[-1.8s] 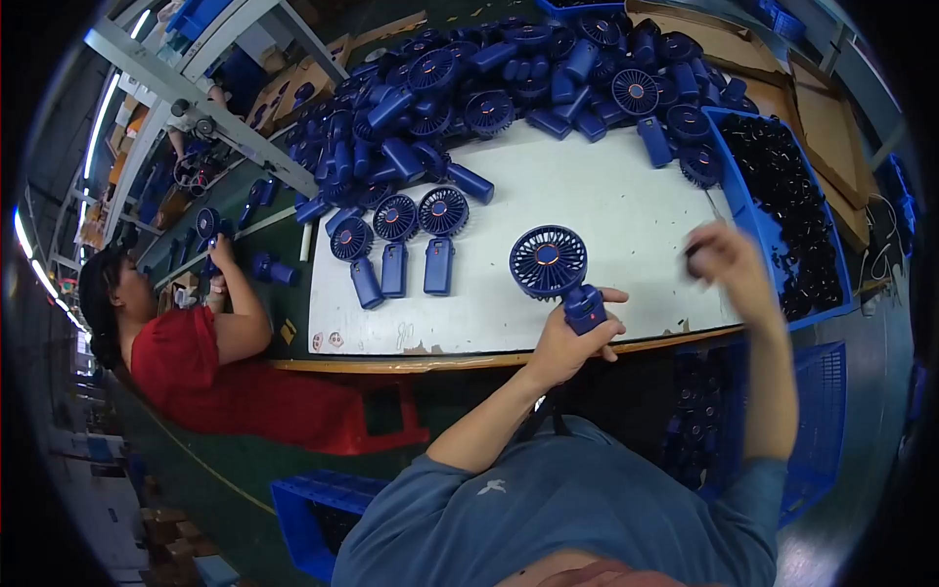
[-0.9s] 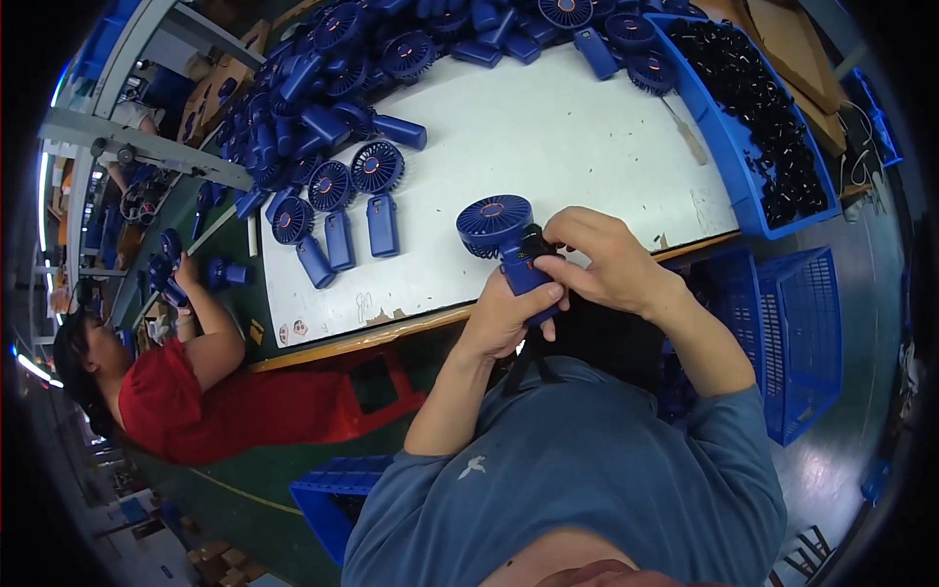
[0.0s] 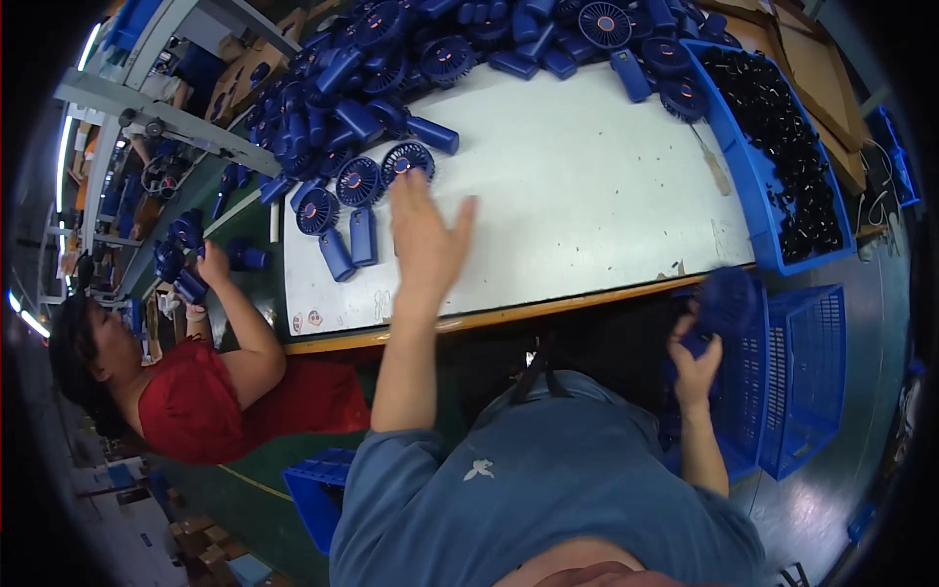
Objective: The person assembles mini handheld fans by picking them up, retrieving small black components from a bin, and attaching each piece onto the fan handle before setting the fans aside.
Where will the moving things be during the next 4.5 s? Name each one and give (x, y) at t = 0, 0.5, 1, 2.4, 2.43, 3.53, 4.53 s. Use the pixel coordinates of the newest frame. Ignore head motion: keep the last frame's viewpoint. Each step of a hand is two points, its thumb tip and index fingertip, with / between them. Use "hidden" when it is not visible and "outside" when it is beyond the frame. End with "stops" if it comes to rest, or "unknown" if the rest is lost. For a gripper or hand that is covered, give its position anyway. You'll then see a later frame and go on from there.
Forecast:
blue handheld fan: (409, 173) (507, 251) (603, 259) (579, 284) (577, 284) (712, 335) hidden
blue handheld fan: hidden hidden hidden (491, 195) (491, 195) (516, 203) (565, 254)
left hand: (469, 203)/(412, 168) (537, 275)/(516, 251) (574, 252)/(631, 255) (613, 321)/(616, 311) (602, 312)/(616, 307) (513, 237)/(491, 193) (588, 312)/(594, 289)
right hand: (674, 344)/(692, 307) (690, 342)/(695, 330) (587, 319)/(607, 288) (608, 288)/(598, 262) (606, 288)/(595, 260) (697, 360)/(709, 351) (779, 179)/(775, 172)

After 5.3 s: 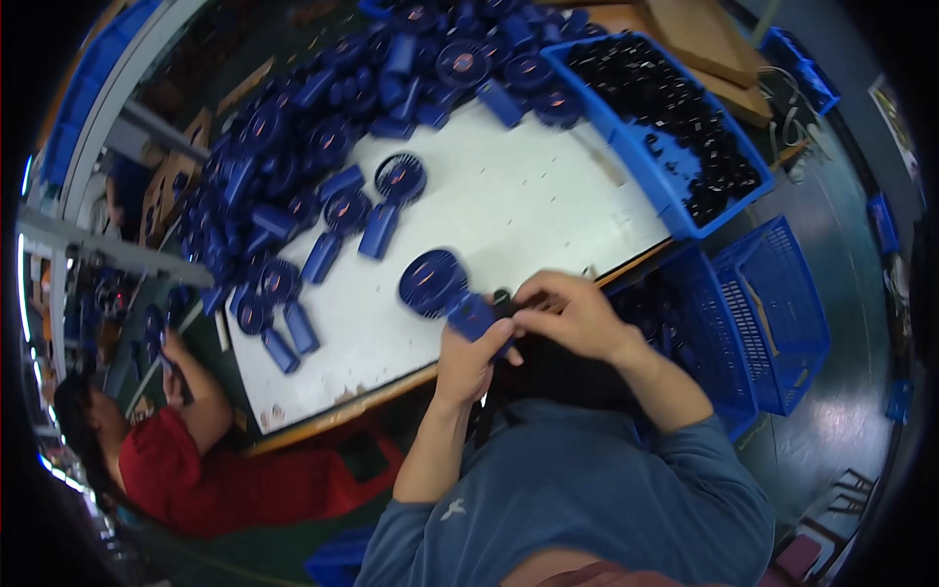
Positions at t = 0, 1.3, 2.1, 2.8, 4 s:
blue handheld fan: (452, 301) (671, 328) hidden hidden hidden
blue handheld fan: (392, 201) (397, 193) (488, 283) (451, 285) (503, 287)
left hand: (508, 321)/(500, 303) (409, 221)/(376, 198) (472, 282)/(530, 267) (519, 312)/(510, 288) (537, 310)/(517, 269)
right hand: (523, 318)/(521, 302) (667, 355)/(680, 344) (507, 335)/(521, 309) (559, 257)/(550, 252) (516, 338)/(519, 285)

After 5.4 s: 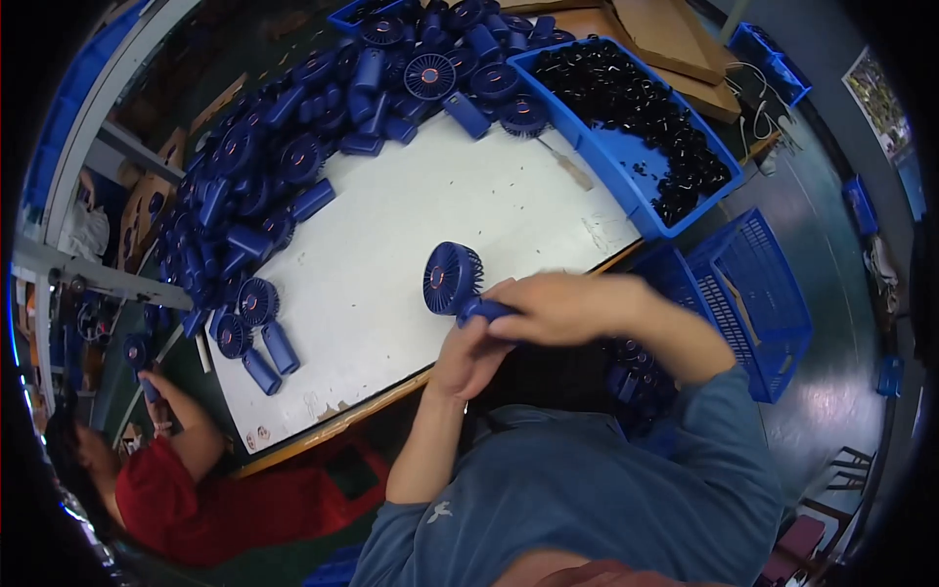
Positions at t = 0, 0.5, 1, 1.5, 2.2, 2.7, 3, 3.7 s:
blue handheld fan: (464, 295) (426, 307) (434, 310) (447, 321) (643, 326) hidden hidden hidden
blue handheld fan: hidden hidden (321, 331) (321, 331) (321, 331) (368, 337) (375, 324) (436, 310)
left hand: (470, 311)/(509, 287) (475, 336)/(472, 315) (481, 323)/(479, 304) (435, 312)/(477, 300) (309, 325)/(329, 298) (368, 340)/(375, 298) (409, 339)/(379, 286) (473, 353)/(481, 315)
right hand: (509, 307)/(512, 286) (642, 138)/(643, 137) (503, 321)/(485, 302) (472, 351)/(448, 310) (645, 344)/(654, 334) (552, 352)/(545, 338) (486, 378)/(474, 356) (546, 247)/(546, 240)

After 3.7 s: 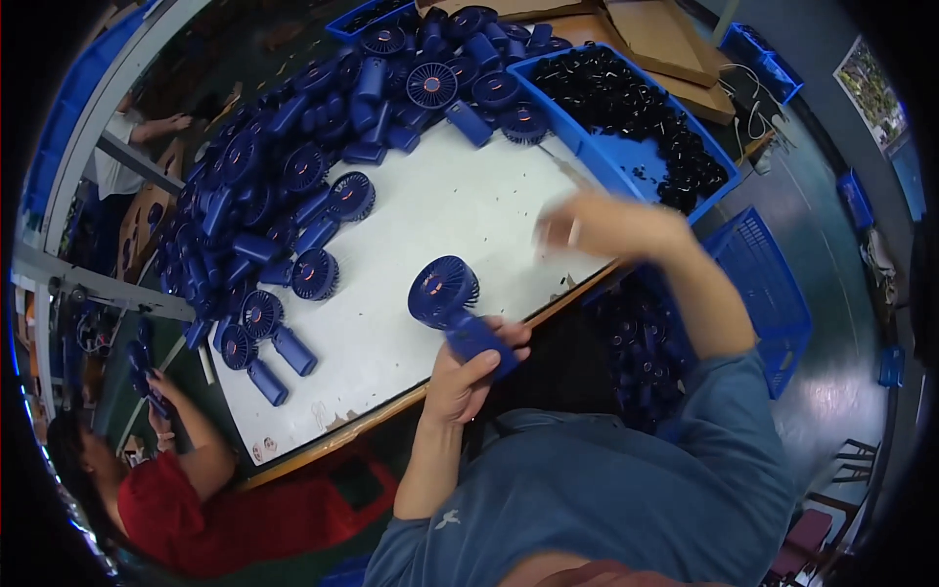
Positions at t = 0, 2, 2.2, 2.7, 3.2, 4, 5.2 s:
blue handheld fan: (458, 314) (392, 344) (408, 342) (420, 351) (559, 322) hidden hidden
blue handheld fan: (299, 273) (299, 273) (299, 273) (299, 273) (299, 273) (497, 329) (451, 330)
small black clip: hidden (483, 325) (488, 324) (441, 344) hidden hidden hidden
left hand: (489, 358)/(495, 320) (485, 339)/(472, 318) (489, 343)/(478, 324) (412, 338)/(478, 320) (487, 312)/(409, 254) (420, 324)/(469, 305) (494, 358)/(491, 335)
right hand: (557, 253)/(557, 246) (496, 323)/(495, 319) (498, 335)/(498, 325) (469, 354)/(440, 333) (560, 368)/(549, 325) (549, 346)/(556, 295) (622, 148)/(613, 138)

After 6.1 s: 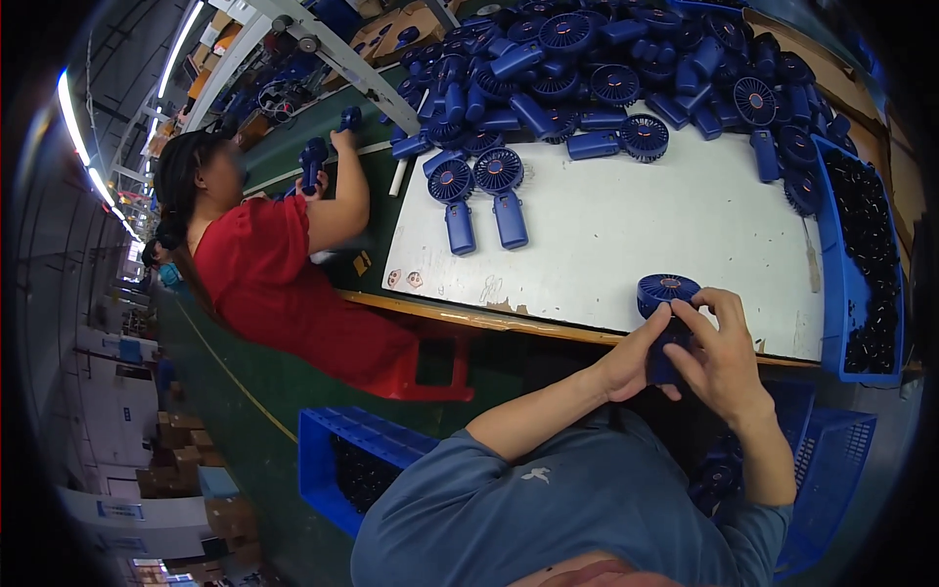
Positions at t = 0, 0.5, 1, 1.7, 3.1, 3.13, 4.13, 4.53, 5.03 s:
blue handheld fan: (668, 320) (735, 368) (747, 428) hidden hidden hidden hidden hidden hidden
blue handheld fan: (503, 194) (503, 194) (503, 193) (657, 332) (652, 311) (658, 310) (737, 338) (753, 436) hidden
blue handheld fan: (455, 203) (455, 203) (455, 203) (455, 203) (455, 203) (455, 203) (455, 203) (452, 201) (623, 313)
left hand: (666, 303)/(698, 329) (707, 337)/(692, 239) (513, 211)/(472, 180) (636, 282)/(667, 301) (662, 361)/(670, 343) (667, 361)/(675, 344) (729, 378)/(706, 268) (469, 203)/(418, 188) (623, 317)/(617, 284)
right hand: (680, 349)/(681, 306) (705, 405)/(707, 365) (733, 449)/(745, 447) (633, 386)/(650, 356) (856, 259)/(861, 256) (844, 266)/(849, 262) (692, 379)/(715, 338) (744, 450)/(756, 447) (679, 398)/(690, 366)

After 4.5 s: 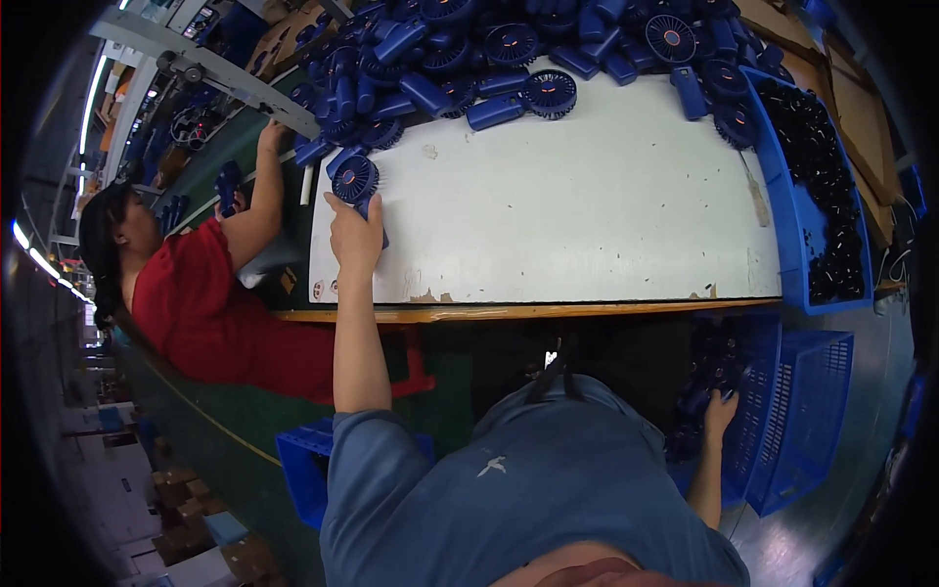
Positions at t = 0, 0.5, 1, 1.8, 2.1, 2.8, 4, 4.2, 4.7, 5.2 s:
blue handheld fan: (361, 198) (550, 283) (614, 264) (578, 244) (564, 247) (609, 261) hidden hidden hidden hidden
blue handheld fan: (525, 101) (525, 101) (525, 101) (525, 101) (525, 101) (525, 101) (600, 273) (617, 250) (581, 250) (583, 244)
small black clip: hidden hidden hidden (690, 245) (624, 287) hidden hidden hidden hidden hidden
left hand: (378, 197)/(326, 192) (548, 288)/(539, 253) (605, 273)/(650, 277) (624, 285)/(627, 261) (609, 291)/(608, 263) (639, 302)/(632, 261) (588, 225)/(621, 241) (629, 269)/(671, 264) (614, 307)/(619, 284) (631, 289)/(634, 262)
right hand: (718, 390)/(730, 385) (632, 357)/(638, 322) (618, 313)/(631, 298) (697, 253)/(696, 211) (633, 298)/(630, 275) (599, 319)/(624, 268) (591, 339)/(610, 308) (642, 306)/(652, 287) (806, 200)/(808, 189) (808, 192)/(806, 200)

